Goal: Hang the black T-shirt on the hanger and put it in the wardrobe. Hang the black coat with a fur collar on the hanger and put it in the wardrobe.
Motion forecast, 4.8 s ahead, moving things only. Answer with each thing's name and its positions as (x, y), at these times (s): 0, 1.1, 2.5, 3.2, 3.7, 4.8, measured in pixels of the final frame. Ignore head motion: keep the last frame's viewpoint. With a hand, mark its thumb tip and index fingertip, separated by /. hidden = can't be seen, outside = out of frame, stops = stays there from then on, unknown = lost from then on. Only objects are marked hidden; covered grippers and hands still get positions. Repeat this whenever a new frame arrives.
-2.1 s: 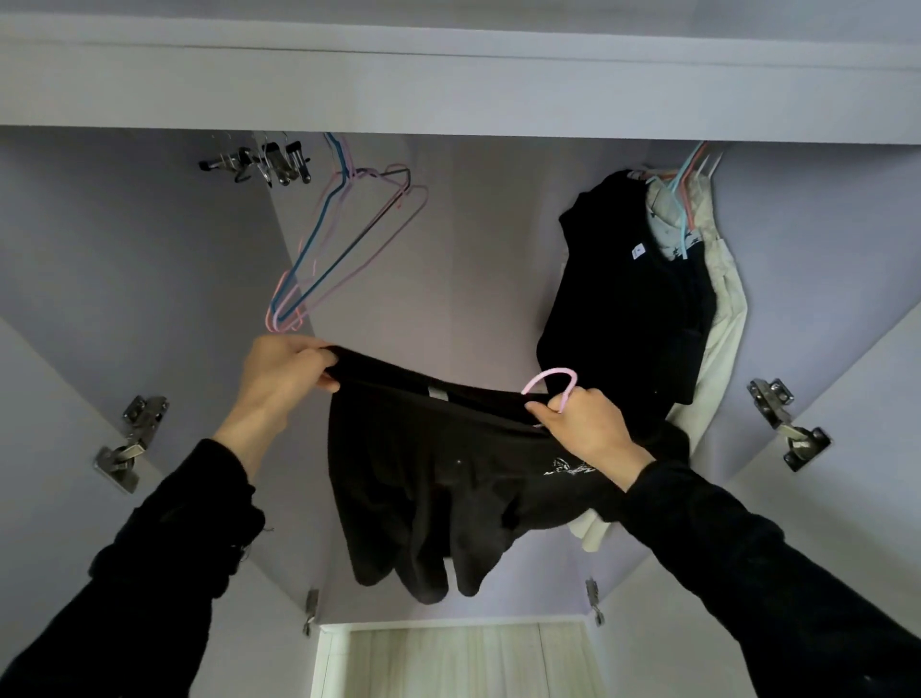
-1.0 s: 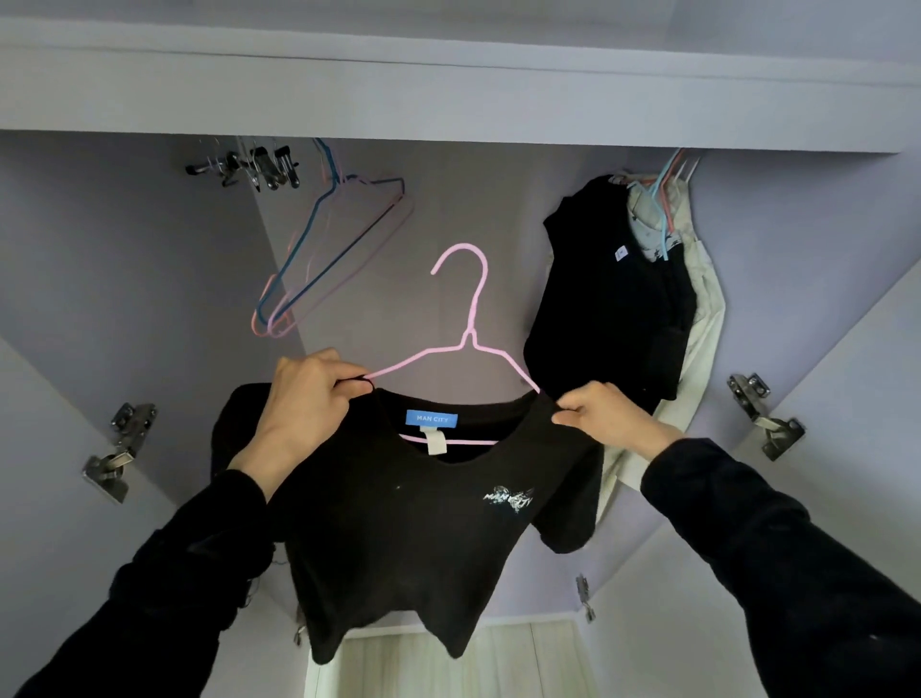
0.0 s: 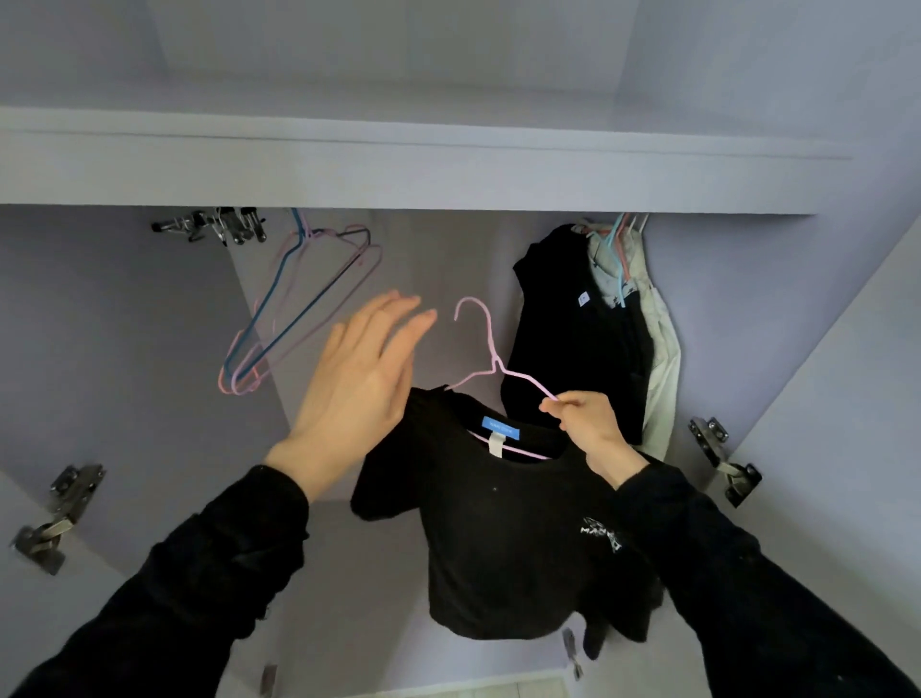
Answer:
black T-shirt: (504, 525) (567, 389) (622, 539) hidden hidden hidden
pink hanger: (497, 386) (601, 282) hidden hidden hidden hidden
left hand: (402, 352)/(424, 308) (420, 263)/(480, 178) outside unknown
right hand: (543, 403)/(538, 407) (614, 300)/(601, 292) outside unknown

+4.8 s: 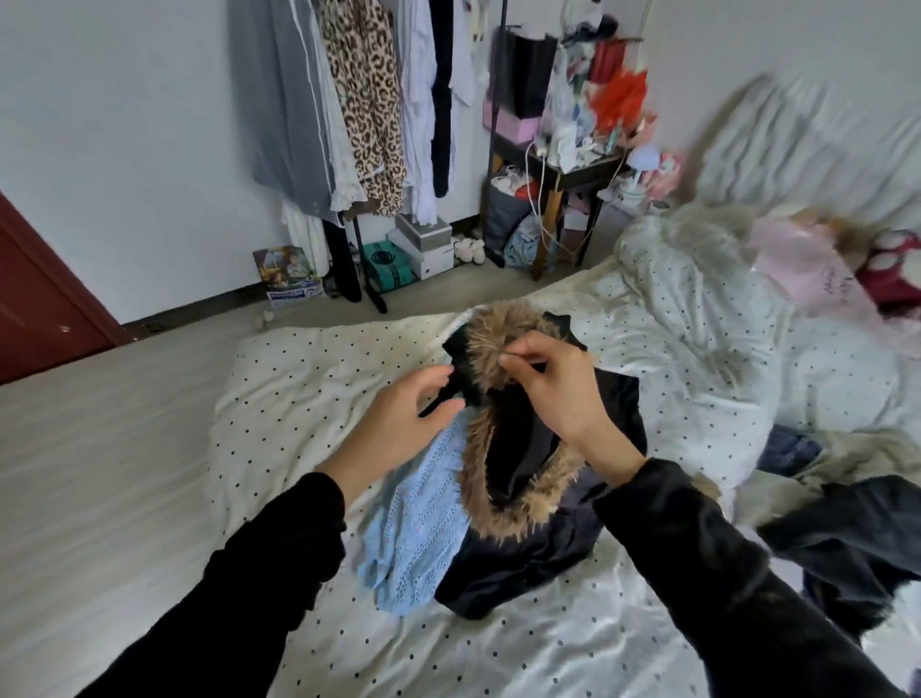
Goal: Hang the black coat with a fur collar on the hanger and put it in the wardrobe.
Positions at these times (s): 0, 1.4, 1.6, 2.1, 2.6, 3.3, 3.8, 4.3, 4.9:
black coat with fur collar: (540, 439) outside outside outside outside outside outside hidden hidden
left hand: (460, 399)/(456, 367) outside outside outside outside outside outside unknown
right hand: (497, 356)/(498, 362) outside outside outside outside outside unknown

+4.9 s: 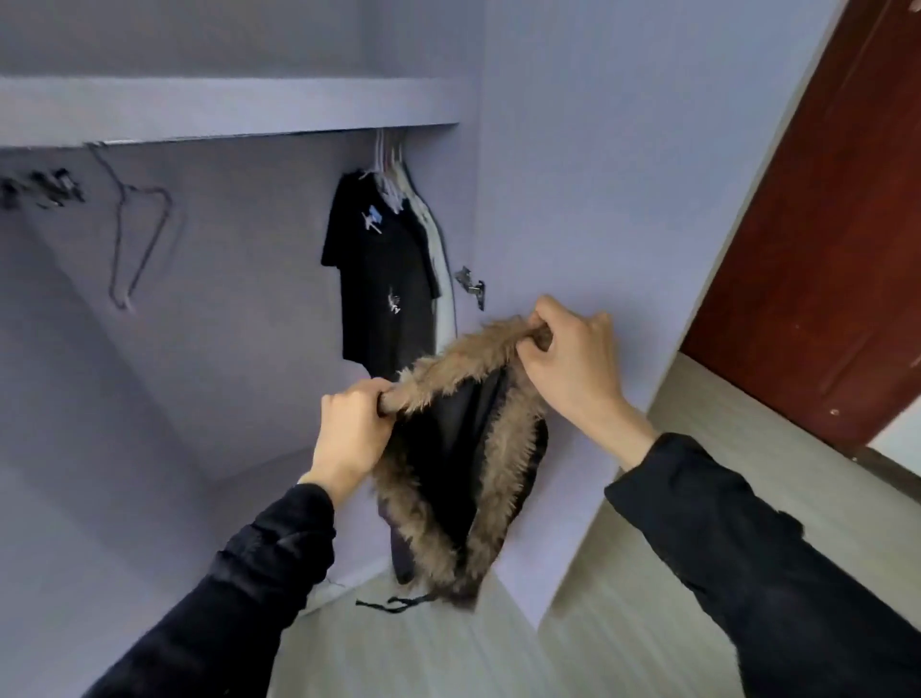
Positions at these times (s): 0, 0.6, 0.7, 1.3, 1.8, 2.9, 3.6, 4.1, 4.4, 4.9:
black coat with fur collar: (460, 461) (293, 403) (286, 398) (206, 372) (112, 398) (170, 366) (214, 370) (203, 343) (218, 343) (248, 342)
pink hanger: (144, 242) (144, 242) (144, 242) (144, 242) (144, 242) (264, 248) (316, 331) (275, 294) (257, 336) (247, 301)
left hand: (379, 408)/(395, 392) (218, 357)/(220, 342) (191, 348)/(202, 328) (101, 351)/(116, 333) (41, 328)/(42, 341) (122, 320)/(126, 324) (170, 316)/(174, 311) (168, 290)/(175, 289) (104, 286)/(111, 276) (176, 310)/(167, 317)
right hand: (533, 333)/(536, 334) (347, 289)/(337, 282) (331, 293)/(325, 290) (248, 316)/(250, 316) (111, 263)/(109, 272) (259, 276)/(263, 290) (317, 297)/(318, 304) (304, 293)/(309, 296) (289, 305)/(294, 315) (226, 263)/(251, 284)

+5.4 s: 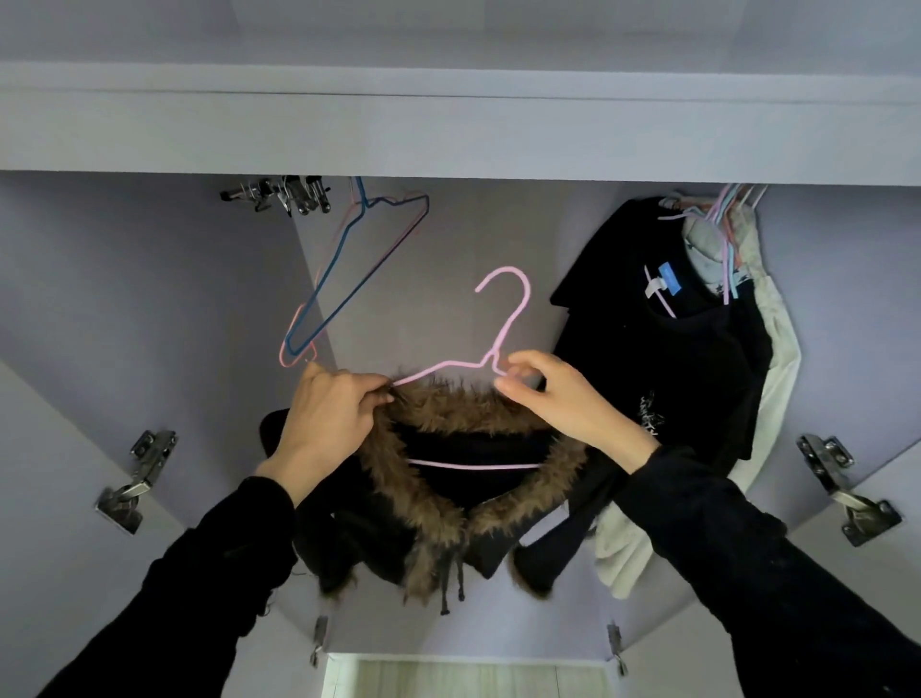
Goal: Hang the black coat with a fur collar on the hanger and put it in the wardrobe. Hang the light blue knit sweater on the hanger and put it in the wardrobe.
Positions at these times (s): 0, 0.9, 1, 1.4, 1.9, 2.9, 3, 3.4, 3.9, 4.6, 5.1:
black coat with fur collar: (453, 489) (414, 481) (417, 473) (487, 489) (611, 447) (639, 394) (641, 394) (652, 393) (735, 443) stops
pink hanger: (482, 389) (443, 382) (450, 379) (496, 381) (624, 313) (680, 257) (682, 258) (684, 259) (693, 244) stops
left hand: (376, 390)/(383, 389) (331, 393)/(342, 376) (336, 390)/(347, 375) (401, 398)/(405, 362) (536, 311)/(593, 265) (509, 253)/(606, 150) (506, 252)/(605, 148) (515, 259)/(599, 148) (591, 485)/(604, 430) outside unknown
right hand: (496, 382)/(497, 370) (520, 396)/(520, 357) (522, 394)/(526, 373) (579, 408)/(595, 422) (669, 381)/(678, 369) (687, 282)/(694, 294) (692, 285)/(697, 296) (702, 291)/(711, 293) (771, 512)/(782, 484) unknown

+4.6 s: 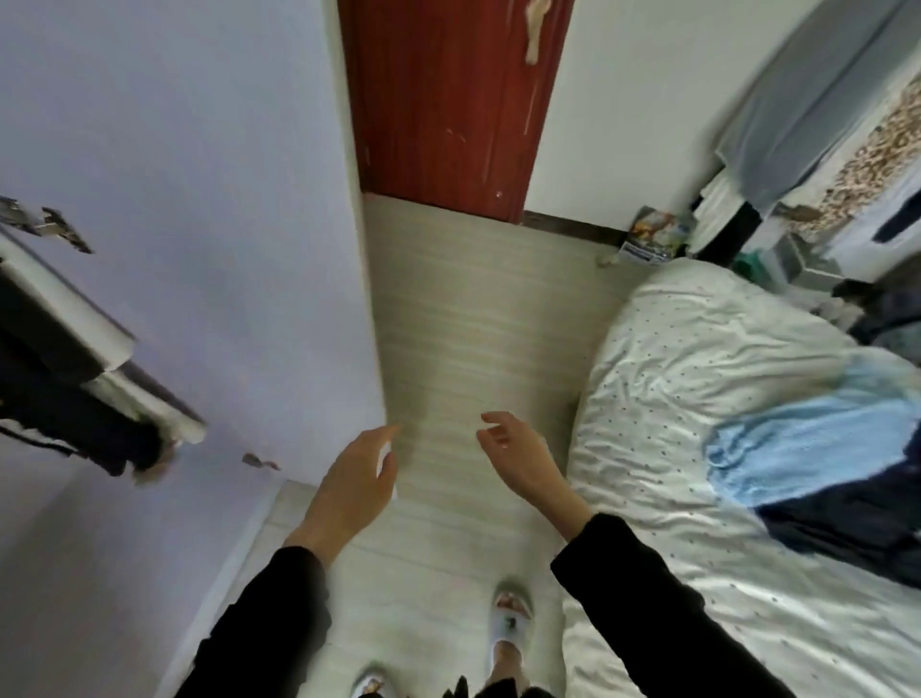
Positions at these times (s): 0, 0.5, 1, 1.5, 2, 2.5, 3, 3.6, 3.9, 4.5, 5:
light blue knit sweater: (813, 439) (813, 439) (813, 439) (836, 442) (840, 362) (568, 399) (230, 511) (10, 527) outside outside outside
left hand: (393, 447)/(398, 419) (731, 403)/(737, 390) (735, 458)/(737, 439) (731, 419)/(734, 423) (755, 265)/(777, 263) (510, 271)/(527, 277) (79, 406)/(109, 414) outside unknown
right hand: (476, 431)/(478, 418) (832, 448)/(825, 440) (788, 501)/(795, 472) (772, 474)/(780, 451) (776, 324)/(781, 323) (533, 346)/(577, 354) (250, 370)/(286, 389) outside (26, 265)/(5, 292) outside outside

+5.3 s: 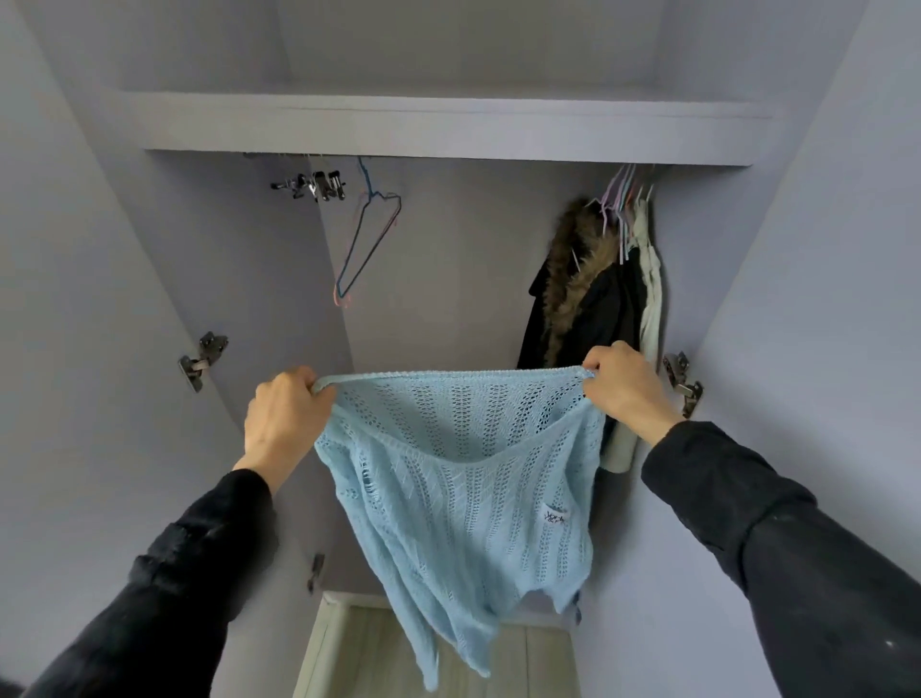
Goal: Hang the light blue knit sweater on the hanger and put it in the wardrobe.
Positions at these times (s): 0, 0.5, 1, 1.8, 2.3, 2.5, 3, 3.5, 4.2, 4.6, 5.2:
light blue knit sweater: (468, 496) (387, 440) (315, 374) (315, 383) (348, 393) (347, 390) (339, 407) (353, 371) (377, 392) (381, 392) (374, 394)
blue hanger: (367, 233) (367, 233) (367, 233) (382, 228) (420, 235) (440, 282) (455, 359) (426, 327) (402, 348) (407, 329) (407, 328)
left hand: (315, 385)/(305, 403) (296, 361)/(296, 352) (293, 314)/(297, 307) (299, 307)/(303, 301) (329, 324)/(333, 323) (333, 319)/(336, 319) (343, 323)/(345, 330) (351, 303)/(363, 303) (314, 321)/(316, 330) (344, 331)/(349, 340) (326, 315)/(331, 322)
right hand: (597, 376)/(582, 375) (487, 360)/(482, 363) (363, 287)/(360, 291) (381, 244)/(373, 235) (438, 271)/(432, 267) (445, 302)/(460, 315) (484, 337)/(474, 349) (446, 322)/(443, 328) (412, 319)/(429, 338) (396, 302)/(416, 322) (467, 356)/(463, 359)

